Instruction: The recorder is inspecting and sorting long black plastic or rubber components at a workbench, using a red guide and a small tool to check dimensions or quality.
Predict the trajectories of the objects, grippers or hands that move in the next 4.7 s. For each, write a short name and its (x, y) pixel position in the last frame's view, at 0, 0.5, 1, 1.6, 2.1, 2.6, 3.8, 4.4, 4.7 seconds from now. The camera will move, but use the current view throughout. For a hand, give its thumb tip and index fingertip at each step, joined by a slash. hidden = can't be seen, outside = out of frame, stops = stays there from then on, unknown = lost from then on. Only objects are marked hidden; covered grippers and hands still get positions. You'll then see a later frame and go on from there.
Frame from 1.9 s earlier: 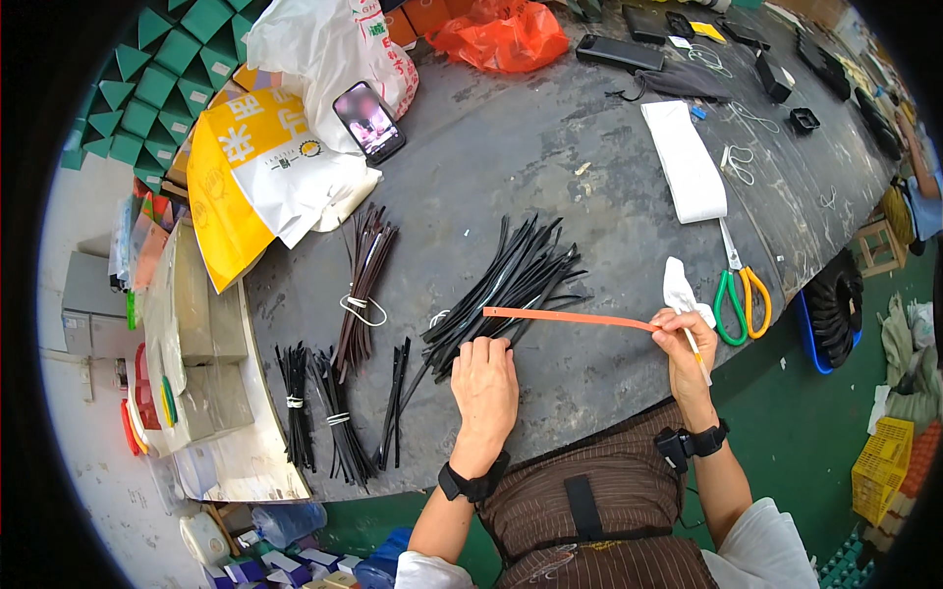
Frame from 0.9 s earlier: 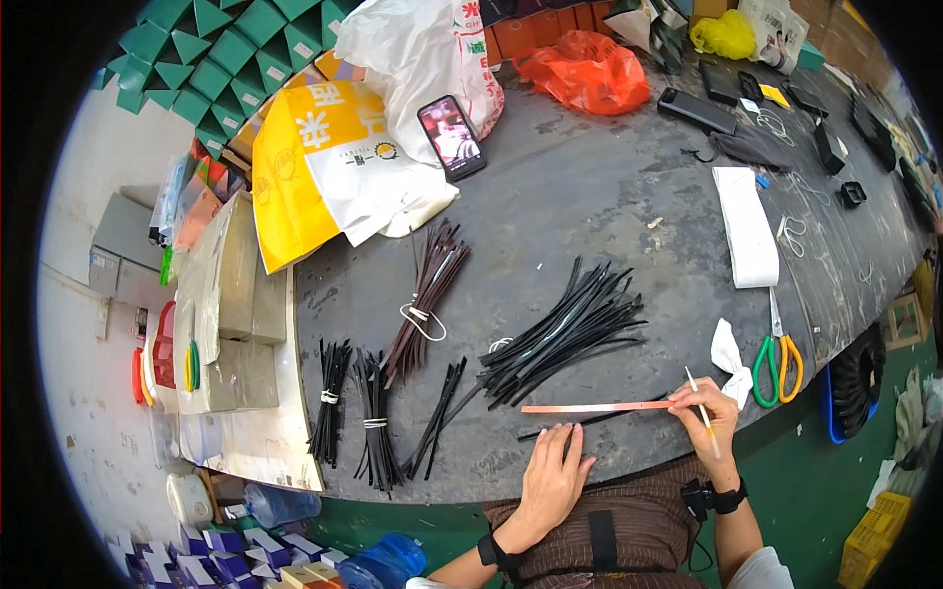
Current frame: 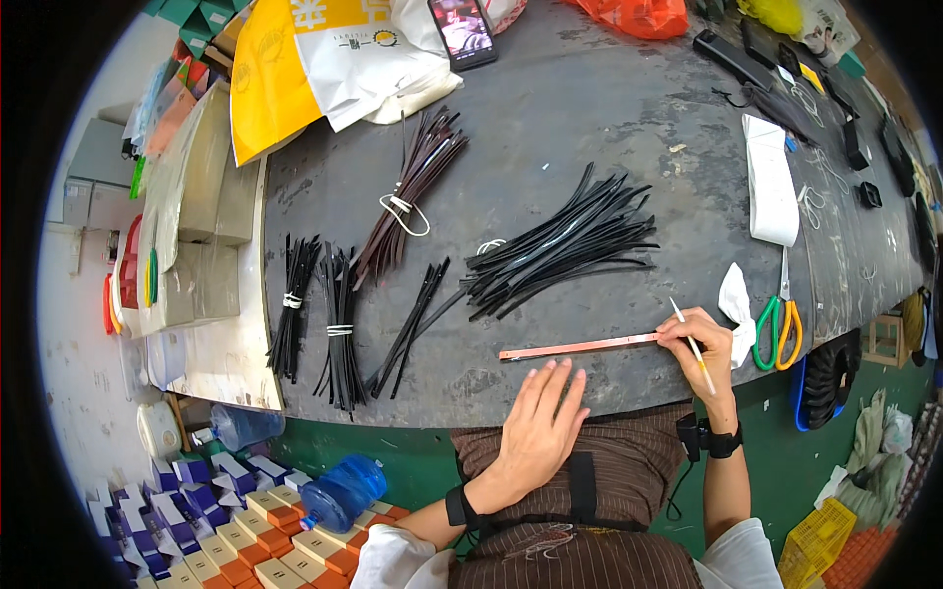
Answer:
white and yellow marking pen: (693, 346) (693, 349) (692, 348) (688, 350) (690, 345) (680, 352) (681, 347) (683, 352) (670, 338)
left hand: (582, 416)/(580, 371) (578, 412)/(554, 358) (581, 411)/(557, 359) (582, 410)/(554, 358) (586, 410)/(569, 356) (593, 405)/(577, 350) (610, 391)/(614, 333) unknown
right hand: (664, 340)/(665, 336) (665, 338)/(666, 336) (669, 333)/(669, 331) (669, 333)/(668, 332) (666, 332)/(666, 328) (665, 334)/(663, 331) (663, 332)/(662, 326) (654, 336)/(650, 318) (637, 330)/(639, 331)

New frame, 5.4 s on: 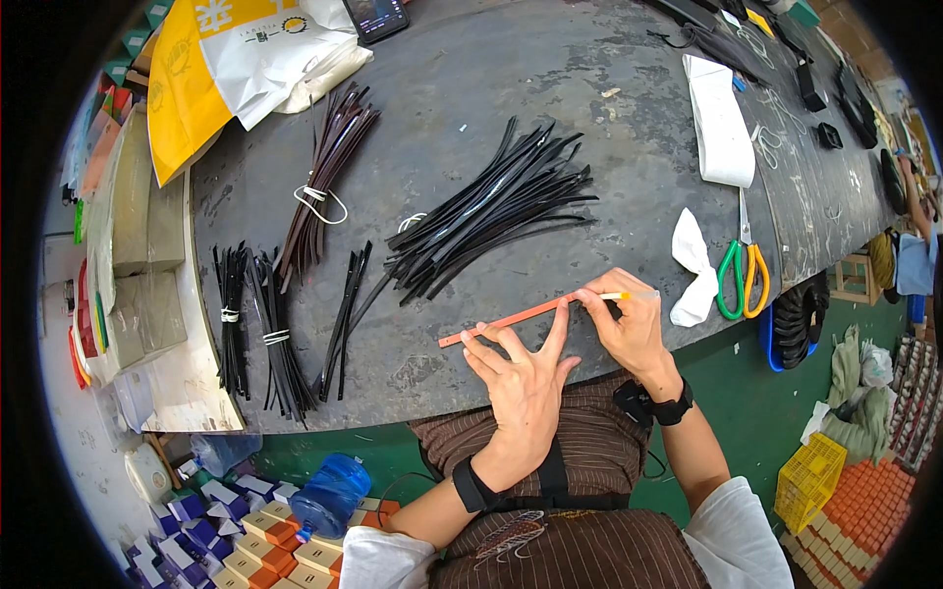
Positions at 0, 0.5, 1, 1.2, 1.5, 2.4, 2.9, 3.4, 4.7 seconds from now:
red guide strip: (525, 313) (525, 314) (525, 313) (525, 313) (525, 312) (544, 306) (538, 307) (535, 313) (510, 289)
white and yellow marking pen: (614, 296) (644, 288) (640, 289) (640, 288) (642, 287) (484, 328) (479, 328) (588, 305) (607, 291)
right hand: (579, 291)/(585, 294) (606, 279)/(611, 285) (607, 278)/(611, 285) (607, 278)/(611, 285) (609, 277)/(612, 285) (462, 343)/(465, 332) (458, 339)/(463, 333) (559, 300)/(548, 284) (574, 293)/(578, 285)

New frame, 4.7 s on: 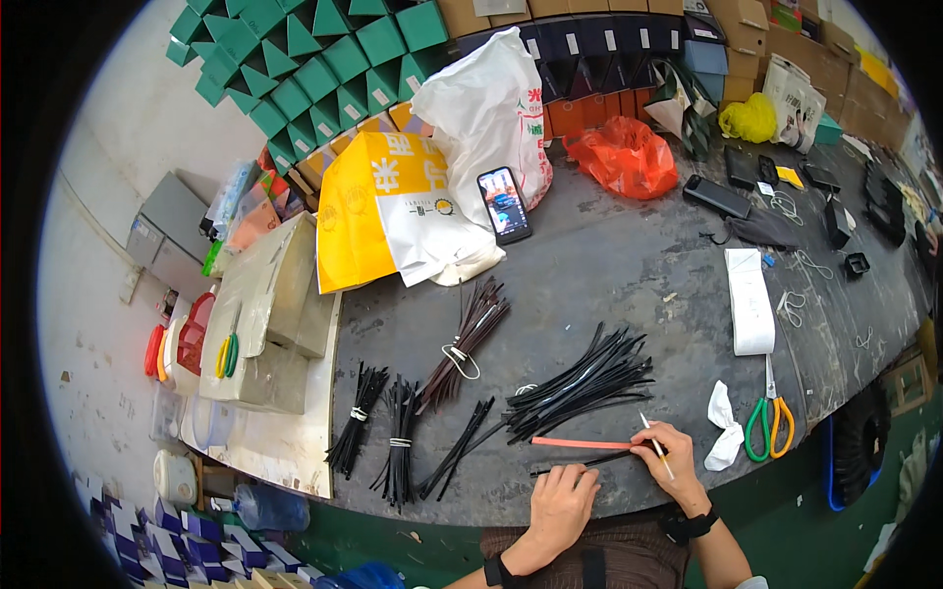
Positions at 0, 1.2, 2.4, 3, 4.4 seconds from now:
red guide strip: (586, 443) (647, 389) (650, 383) (645, 377) (585, 466)
white and yellow marking pen: (657, 446) (692, 425) (693, 424) (691, 421) (664, 465)
long thin black strip: (592, 461) (464, 427) hidden hidden hidden
left hand: (596, 489)/(596, 472) (457, 453)/(452, 442) (568, 412)/(565, 406) (554, 403)/(555, 398) (566, 506)/(562, 476)
right hand: (633, 449)/(636, 442) (667, 427)/(676, 417) (669, 424)/(676, 415) (666, 419)/(674, 412) (642, 465)/(644, 459)

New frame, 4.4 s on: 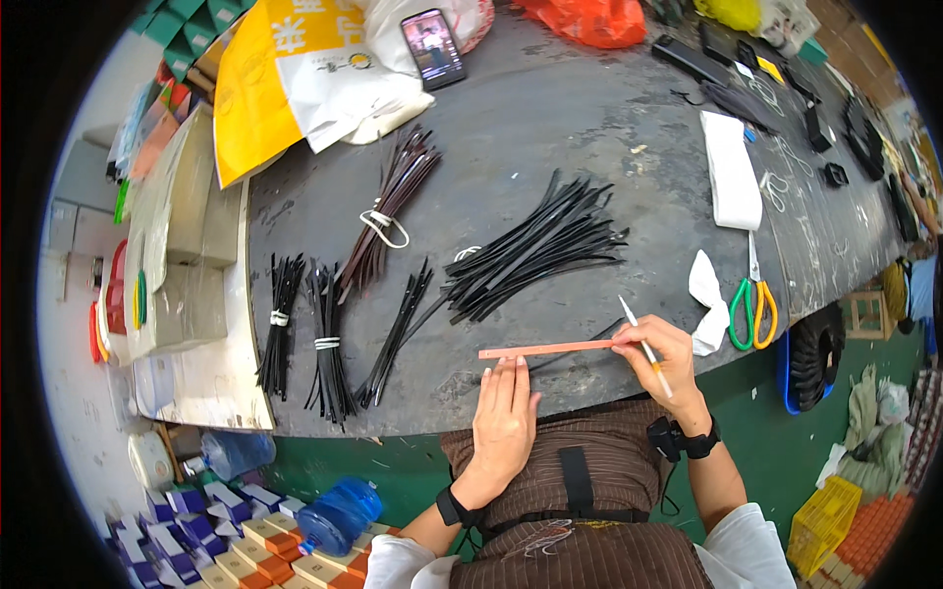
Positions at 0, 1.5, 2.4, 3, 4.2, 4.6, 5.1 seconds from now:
red guide strip: (551, 348) (542, 358) (538, 364) (538, 371) (541, 366) stops
white and yellow marking pen: (645, 346) (624, 347) (618, 368) (615, 371) (617, 370) (616, 371) (636, 365)
long thin black strip: (566, 355) hidden (540, 370) hidden hidden hidden hidden
left hand: (531, 396)/(524, 361) (550, 423)/(523, 372) (546, 424)/(524, 378) (545, 427)/(522, 378) (542, 424)/(521, 366) (542, 423)/(522, 368) (550, 416)/(561, 364)
right hand: (618, 345)/(622, 338) (599, 349)/(600, 344) (598, 364)/(598, 360) (602, 367)/(598, 364) (602, 366)/(598, 364) (600, 366)/(596, 364) (614, 360)/(616, 356)

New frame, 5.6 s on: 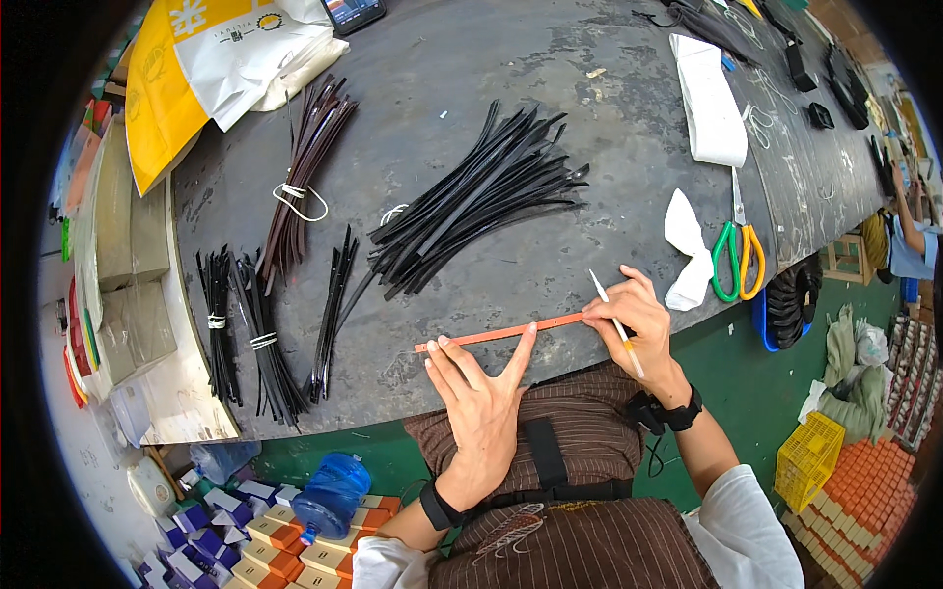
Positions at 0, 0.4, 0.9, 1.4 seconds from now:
right hand: (589, 319)/(590, 315) (589, 320)/(588, 314) (571, 329)/(574, 322) (561, 328)/(571, 325)

